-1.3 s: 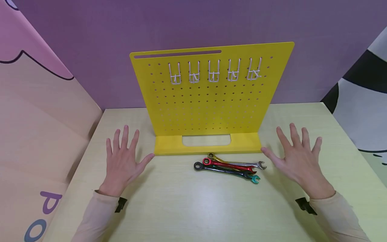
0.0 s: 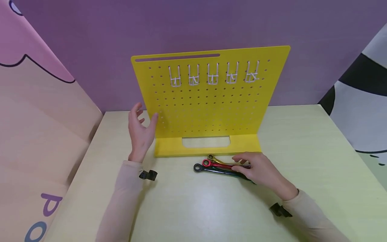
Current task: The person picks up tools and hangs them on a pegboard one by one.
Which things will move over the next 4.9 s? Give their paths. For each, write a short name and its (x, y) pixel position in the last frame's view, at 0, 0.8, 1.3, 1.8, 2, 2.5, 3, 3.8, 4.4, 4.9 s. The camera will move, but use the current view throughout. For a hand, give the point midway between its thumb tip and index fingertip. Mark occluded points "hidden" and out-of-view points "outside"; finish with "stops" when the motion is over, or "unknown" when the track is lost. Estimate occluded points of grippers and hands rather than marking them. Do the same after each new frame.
red wrench: (228, 167) (226, 167) (226, 165) (227, 164) (227, 162) (224, 154) (219, 148) (208, 136) (203, 130) (200, 124)
right hand: (238, 163) (230, 167) (231, 166) (232, 165) (233, 163) (229, 157) (226, 149) (214, 137) (209, 132) (207, 125)

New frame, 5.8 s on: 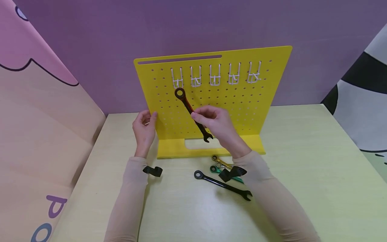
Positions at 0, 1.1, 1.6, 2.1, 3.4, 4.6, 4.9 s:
red wrench: (194, 115) (189, 110) (188, 109) (187, 108) (182, 103) (180, 100) (180, 100)
right hand: (200, 116) (195, 110) (194, 109) (194, 108) (189, 105) (189, 112) (189, 115)

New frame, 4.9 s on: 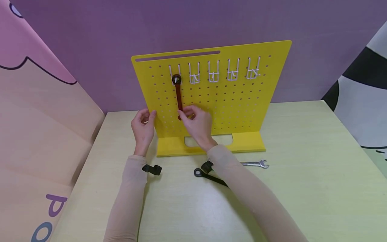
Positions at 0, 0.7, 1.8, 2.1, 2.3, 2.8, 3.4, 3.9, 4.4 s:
right hand: (188, 112) (192, 122) (214, 147) (222, 155) (226, 163) (225, 181) (228, 183) (232, 181) (227, 177)

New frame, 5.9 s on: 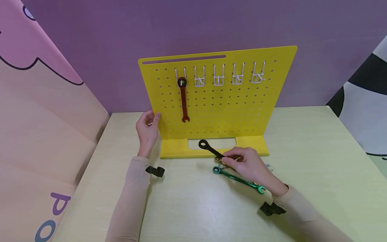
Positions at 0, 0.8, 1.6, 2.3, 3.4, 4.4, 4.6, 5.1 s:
black wrench: (224, 159) (219, 150) (216, 144) (213, 137) (209, 127) (207, 117) (207, 116) (208, 113)
right hand: (229, 159) (224, 151) (222, 145) (219, 138) (215, 127) (214, 118) (214, 116) (215, 113)

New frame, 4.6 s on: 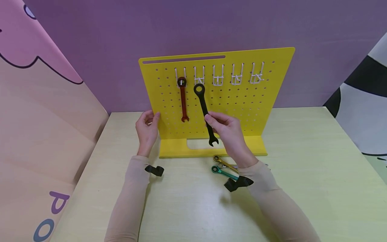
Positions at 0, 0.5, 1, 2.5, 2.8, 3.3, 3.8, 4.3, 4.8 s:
black wrench: (206, 116) (207, 113) (207, 112) (201, 103) (200, 102) stops
right hand: (213, 116) (214, 113) (213, 112) (208, 106) (206, 108) (206, 111) (206, 115) (207, 117) (208, 119)

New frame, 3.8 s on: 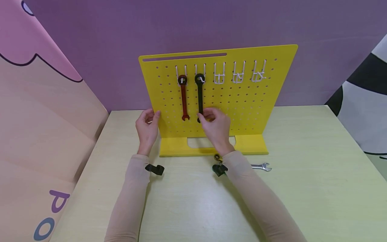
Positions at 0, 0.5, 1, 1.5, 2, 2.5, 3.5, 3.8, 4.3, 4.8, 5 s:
gold wrench: (219, 159) (219, 159) (219, 159) (219, 159) (219, 159) (219, 159) (219, 159) (219, 159) (236, 169) stops
right hand: (207, 114) (208, 116) (208, 118) (211, 123) (212, 133) (215, 143) (231, 160) (234, 164) (237, 168) stops

